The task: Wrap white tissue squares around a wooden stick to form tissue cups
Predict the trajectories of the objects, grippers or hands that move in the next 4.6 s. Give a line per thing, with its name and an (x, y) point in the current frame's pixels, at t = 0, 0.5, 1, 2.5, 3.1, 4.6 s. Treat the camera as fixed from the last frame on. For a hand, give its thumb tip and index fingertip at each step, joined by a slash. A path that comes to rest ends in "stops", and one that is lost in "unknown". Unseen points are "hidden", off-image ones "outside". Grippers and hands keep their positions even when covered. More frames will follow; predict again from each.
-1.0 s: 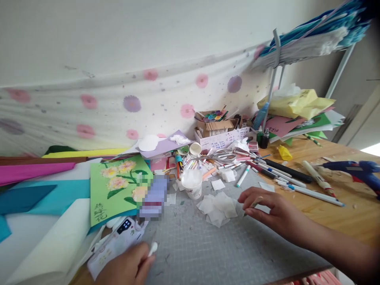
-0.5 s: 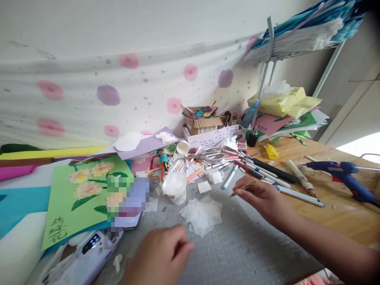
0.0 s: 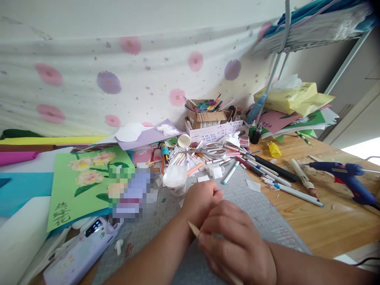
flat wooden stick: (211, 249) (163, 250) (153, 255) (211, 178) (232, 198) (247, 203)
white tissue square: (203, 179) (203, 179) (203, 179) (203, 178) (212, 197) (207, 203)
left hand: (221, 192)/(218, 201) (211, 192)/(207, 194) (207, 190)/(204, 187) (215, 212)/(210, 225) (218, 209)/(212, 201) (209, 203)/(208, 208)
right hand: (201, 243)/(197, 249) (175, 247)/(177, 259) (158, 258)/(160, 263) (210, 181)/(208, 184) (216, 199)/(217, 198) (234, 210)/(228, 204)

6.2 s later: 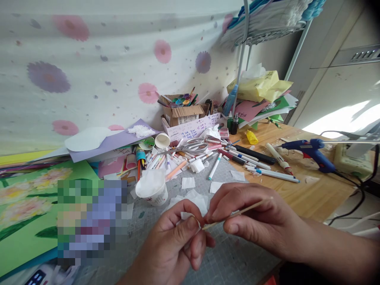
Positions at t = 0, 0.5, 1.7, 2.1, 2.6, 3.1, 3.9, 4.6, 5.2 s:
flat wooden stick: (233, 215) (240, 224) (236, 213) (236, 214) (242, 217) (236, 213) (230, 209) (227, 200) (227, 215)
white tissue square: (191, 219) (189, 218) (201, 233) (201, 233) (203, 231) (201, 226) (202, 213) (203, 214) (193, 224)
left hand: (198, 214)/(200, 226) (199, 212)/(199, 226) (202, 218)/(207, 235) (202, 219)/(207, 236) (202, 218)/(203, 230) (201, 214)/(203, 224) (204, 225)/(202, 225) (198, 216)/(196, 211) (202, 214)/(200, 216)
right hand: (224, 230)/(217, 230) (222, 240)/(209, 238) (223, 227)/(215, 225) (225, 229)/(217, 228) (222, 233)/(218, 236) (218, 225)/(217, 234) (213, 221)/(210, 224) (220, 203)/(220, 210) (209, 226)/(204, 231)

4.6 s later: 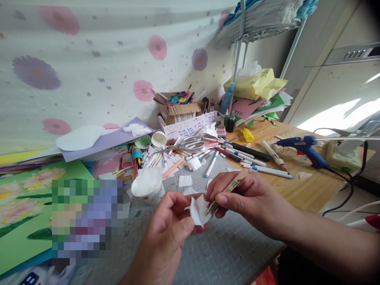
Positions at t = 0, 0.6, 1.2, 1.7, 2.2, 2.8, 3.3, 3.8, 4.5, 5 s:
flat wooden stick: (222, 196) (222, 211) (230, 203) (230, 209) (230, 209) (230, 208) (232, 211) (231, 206) (227, 206) (225, 195)
white tissue square: (199, 211) (189, 221) (194, 232) (192, 234) (192, 236) (192, 236) (194, 232) (196, 229) (192, 220) (191, 211)
left hand: (193, 214)/(192, 208) (198, 211)/(196, 213) (195, 215)/(196, 222) (194, 215)/(194, 224) (194, 216)/(194, 226) (195, 216)/(195, 225) (196, 217)/(193, 221) (201, 220)/(193, 217) (199, 220)/(188, 215) (189, 208)/(187, 209)
right hand: (215, 199)/(215, 206) (204, 223)/(200, 227) (224, 213)/(216, 213) (218, 226)/(210, 222) (220, 221)/(210, 221) (219, 223)/(208, 224) (216, 223)/(211, 229) (213, 221)/(208, 225) (213, 218)/(207, 224) (209, 203)/(207, 210)

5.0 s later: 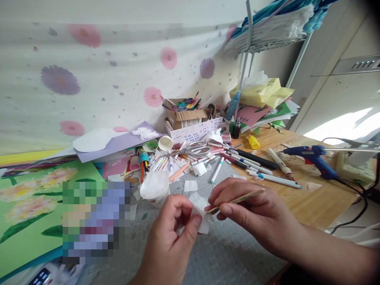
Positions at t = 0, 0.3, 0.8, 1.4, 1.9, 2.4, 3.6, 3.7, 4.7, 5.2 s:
flat wooden stick: (235, 201) (236, 200) (228, 196) (228, 185) (224, 203) (225, 177) (234, 200) (232, 200) (241, 214) (242, 218)
white tissue square: (200, 215) (205, 211) (202, 213) (194, 206) (195, 210) (193, 209) (195, 218) (195, 217) (198, 228) (200, 227)
left hand: (197, 213)/(195, 214) (202, 219)/(202, 224) (198, 214)/(197, 223) (191, 205)/(189, 215) (190, 203)/(193, 210) (187, 207)/(187, 215) (208, 221)/(203, 231) (204, 217)/(203, 228) (203, 224)/(208, 243) (205, 221)/(209, 240)
right hand: (218, 208)/(217, 215) (221, 209)/(221, 219) (216, 200)/(215, 208) (216, 190)/(215, 194) (211, 211)/(210, 213) (216, 173)/(213, 181) (218, 209)/(212, 213) (221, 207)/(216, 211) (230, 230)/(220, 226) (231, 234)/(223, 234)

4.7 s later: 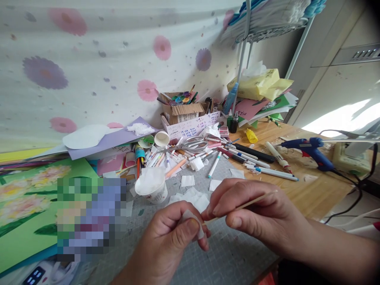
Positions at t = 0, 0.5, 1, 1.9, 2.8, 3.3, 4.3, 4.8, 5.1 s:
flat wooden stick: (236, 208) (238, 212) (239, 210) (239, 214) (239, 216) (243, 214) (227, 206) (227, 189) (232, 180)
white tissue square: (193, 223) (194, 222) (194, 222) (194, 222) (195, 222) (193, 217) (201, 214) (200, 203) (187, 207)
left hand: (197, 220)/(203, 238) (200, 217)/(204, 235) (200, 216)/(204, 235) (201, 219)/(203, 236) (200, 216)/(201, 236) (202, 217)/(200, 230) (200, 222)/(200, 225) (189, 205)/(188, 216) (180, 210)/(182, 218)
right hand: (225, 225)/(214, 222) (226, 229)/(217, 230) (226, 225)/(221, 230) (226, 231)/(221, 238) (223, 233)/(219, 236) (221, 232)/(216, 234) (209, 217)/(210, 225) (215, 192)/(216, 198) (223, 184)/(224, 188)

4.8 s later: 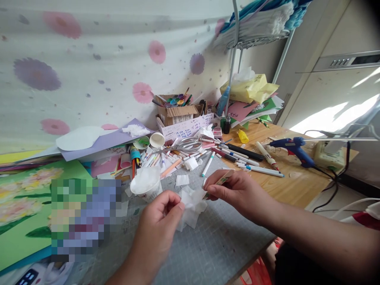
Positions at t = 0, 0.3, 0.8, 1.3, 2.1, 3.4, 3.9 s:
flat wooden stick: (217, 185) (224, 178) (209, 178) (211, 185) (216, 204) (211, 194) (204, 193)
white tissue square: (193, 199) (182, 205) hidden hidden hidden hidden hidden
white tissue square: (208, 182) (208, 182) (208, 182) (209, 182) (188, 203) (190, 206) (187, 201)
left hand: (183, 201)/(181, 212) (175, 207)/(177, 215) (169, 194)/(172, 196) (183, 204)/(184, 210) (196, 202)/(203, 209) (191, 200)/(194, 193) (190, 198)/(189, 192)
right hand: (206, 188)/(208, 194) (215, 182)/(216, 185) (202, 180)/(202, 182) (214, 183)/(212, 186) (206, 216)/(202, 218) (207, 189)/(205, 202) (197, 192)/(194, 204)

